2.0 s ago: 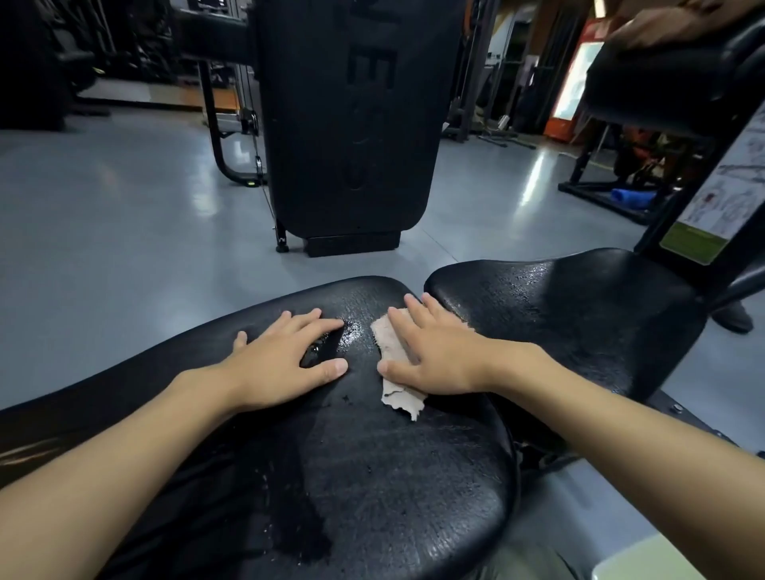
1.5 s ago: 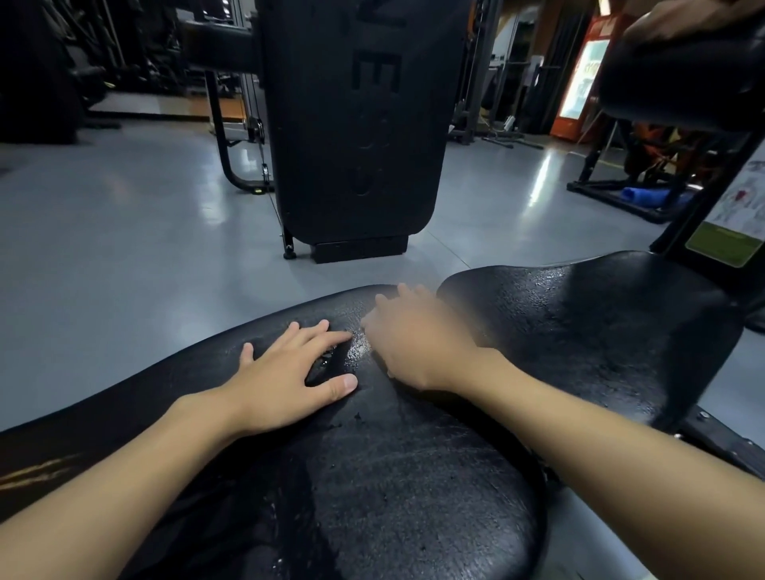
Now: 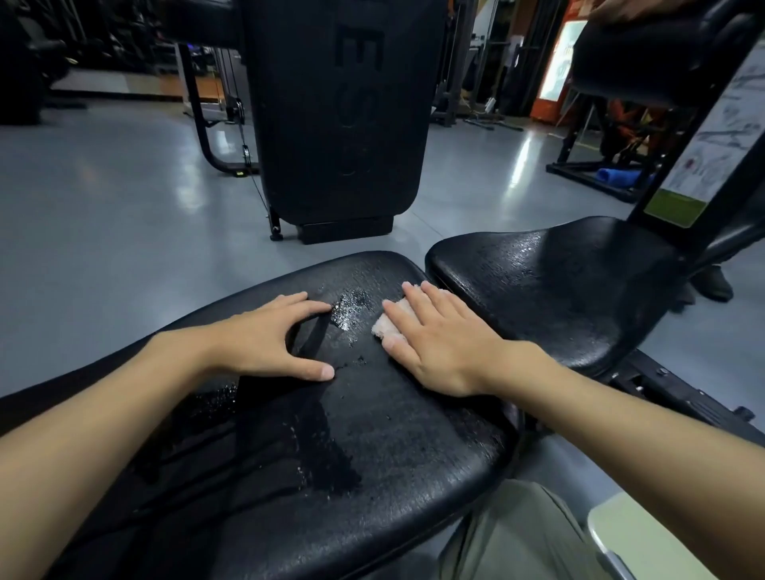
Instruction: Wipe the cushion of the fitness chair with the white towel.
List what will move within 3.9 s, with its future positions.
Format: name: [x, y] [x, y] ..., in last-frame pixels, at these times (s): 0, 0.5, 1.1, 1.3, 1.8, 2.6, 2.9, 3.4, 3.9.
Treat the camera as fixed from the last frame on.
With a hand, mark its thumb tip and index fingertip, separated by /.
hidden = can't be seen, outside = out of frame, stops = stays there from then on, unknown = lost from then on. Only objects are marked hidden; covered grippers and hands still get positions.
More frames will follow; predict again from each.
white towel: [394, 321] [345, 261] [404, 345] [430, 398] [393, 346] [351, 264] [359, 337] [386, 363] [373, 408]
left hand: [334, 374]/[332, 306] [331, 375]/[327, 303] [333, 376]/[327, 302] [333, 376]/[326, 303] [297, 392]/[313, 310] [308, 393]/[297, 315] [306, 393]/[294, 311] [305, 404]/[289, 333] [278, 405]/[275, 331]
right hand: [386, 336]/[385, 296] [334, 267]/[347, 252] [381, 381]/[398, 332] [406, 445]/[425, 381] [359, 372]/[379, 322] [323, 283]/[325, 260] [334, 368]/[334, 329] [329, 387]/[382, 343] [350, 448]/[371, 365]

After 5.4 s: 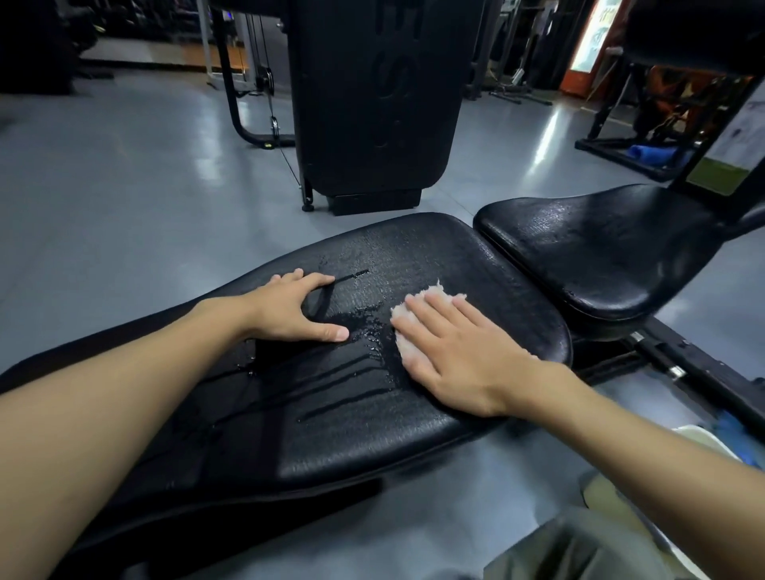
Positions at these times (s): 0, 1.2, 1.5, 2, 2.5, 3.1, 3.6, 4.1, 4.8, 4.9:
white towel: [412, 321] [346, 242] [346, 243] [389, 328] [393, 345] [326, 252] [333, 259] [375, 357] [342, 319] [330, 299]
left hand: [348, 338]/[333, 279] [319, 364]/[318, 293] [320, 363]/[317, 293] [319, 365]/[316, 295] [291, 380]/[311, 294] [296, 375]/[299, 289] [298, 379]/[299, 294] [295, 378]/[290, 298] [268, 393]/[268, 307] [271, 393]/[269, 307]
right hand: [406, 350]/[397, 316] [340, 247]/[343, 229] [339, 247]/[343, 231] [387, 362]/[376, 324] [385, 376]/[377, 336] [320, 257]/[320, 236] [322, 273]/[322, 251] [368, 396]/[358, 349] [335, 340]/[326, 305] [321, 315]/[318, 284]

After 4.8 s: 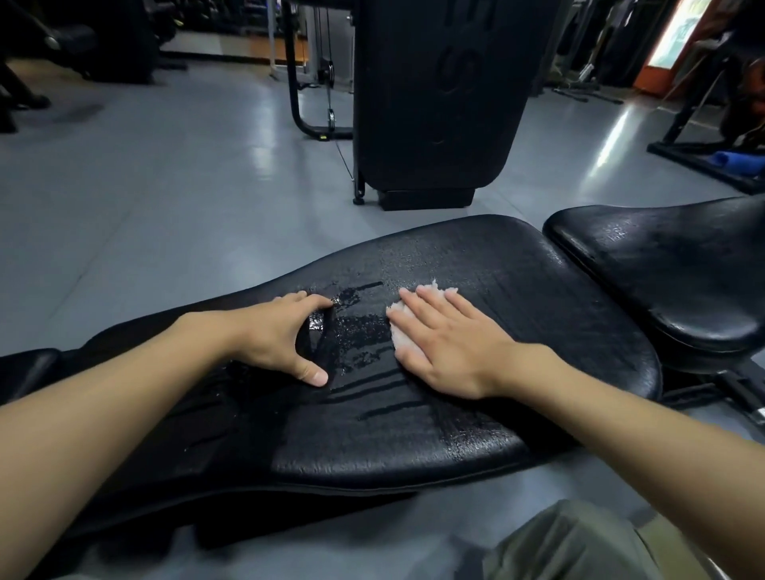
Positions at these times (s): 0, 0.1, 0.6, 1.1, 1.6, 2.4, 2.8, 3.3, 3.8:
white towel: [406, 321] [393, 298] [357, 248] [380, 307] [411, 399] [356, 278] [341, 253] [357, 344] [367, 405]
left hand: [328, 387]/[330, 300] [332, 387]/[330, 300] [323, 385]/[331, 299] [328, 388]/[328, 301] [328, 387]/[329, 305] [304, 393]/[317, 307] [301, 391]/[315, 311] [305, 390]/[314, 310] [309, 392]/[314, 310]
right hand: [400, 342]/[389, 304] [384, 313]/[380, 281] [355, 249]/[357, 236] [371, 324]/[366, 292] [406, 451]/[401, 395] [342, 292]/[342, 266] [332, 255]/[340, 246] [343, 374]/[340, 329] [357, 449]/[353, 392]

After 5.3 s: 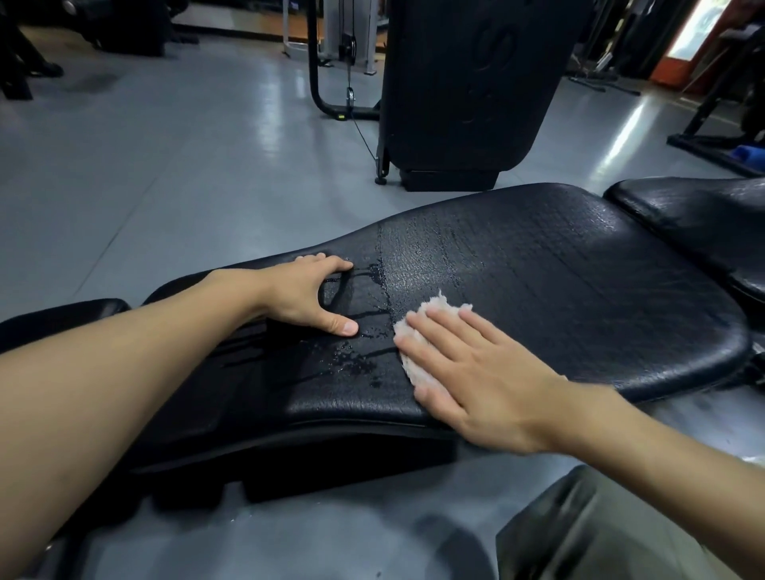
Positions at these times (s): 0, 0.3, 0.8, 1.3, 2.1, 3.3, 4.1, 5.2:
white towel: [421, 343] [421, 346] [368, 236] [367, 251] [376, 329] [342, 340] [312, 253] [302, 354]
left hand: [355, 333]/[351, 264] [353, 336]/[346, 263] [330, 348]/[340, 269] [329, 348]/[336, 272] [316, 352]/[313, 277] [310, 349]/[304, 285] [290, 357]/[282, 294] [253, 358]/[253, 305]
right hand: [420, 383]/[407, 336] [423, 384]/[402, 339] [362, 238]/[361, 225] [356, 263]/[355, 241] [378, 360]/[358, 319] [338, 375]/[328, 325] [304, 256]/[310, 245] [295, 372]/[284, 333]

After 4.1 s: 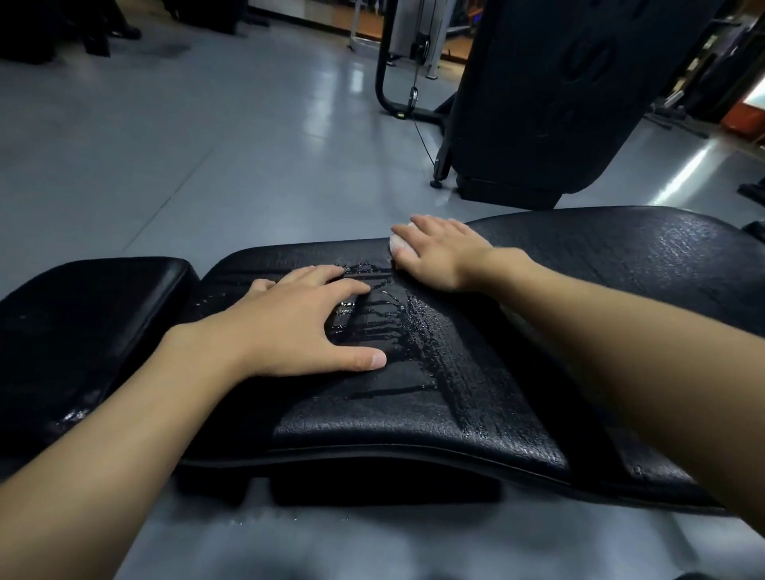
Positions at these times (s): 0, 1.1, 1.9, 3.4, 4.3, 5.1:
white towel: [399, 244] [403, 359] [371, 275] [340, 261] [320, 334] [304, 289]
left hand: [386, 361]/[371, 284] [350, 355]/[338, 291] [335, 366]/[325, 301] [280, 360]/[282, 308] [272, 356]/[271, 308] [260, 362]/[261, 311]
right hand: [394, 245]/[395, 234] [400, 381]/[378, 330] [360, 286]/[357, 259] [326, 270]/[330, 246] [308, 350]/[301, 303] [286, 308]/[290, 279]

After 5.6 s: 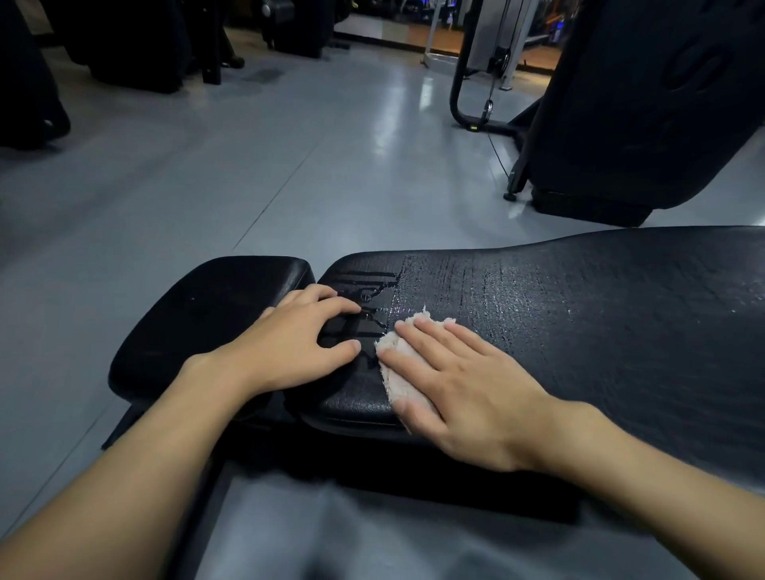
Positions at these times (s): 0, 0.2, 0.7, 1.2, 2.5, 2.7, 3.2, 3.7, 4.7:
white towel: [405, 361] [394, 314] [384, 263] [376, 373] [348, 349] [349, 368] [344, 269] [324, 312] [327, 271]
left hand: [365, 341]/[365, 305] [357, 349]/[359, 305] [352, 359]/[349, 306] [341, 360]/[339, 312] [316, 379]/[313, 311] [315, 380]/[312, 312] [303, 379]/[299, 312] [286, 348]/[300, 315] [289, 393]/[297, 327]
right hand: [399, 395]/[385, 347] [385, 328]/[378, 292] [378, 268]/[380, 253] [371, 405]/[362, 354] [343, 380]/[336, 334] [347, 406]/[336, 358] [335, 273]/[340, 257] [310, 332]/[313, 298] [320, 280]/[326, 269]

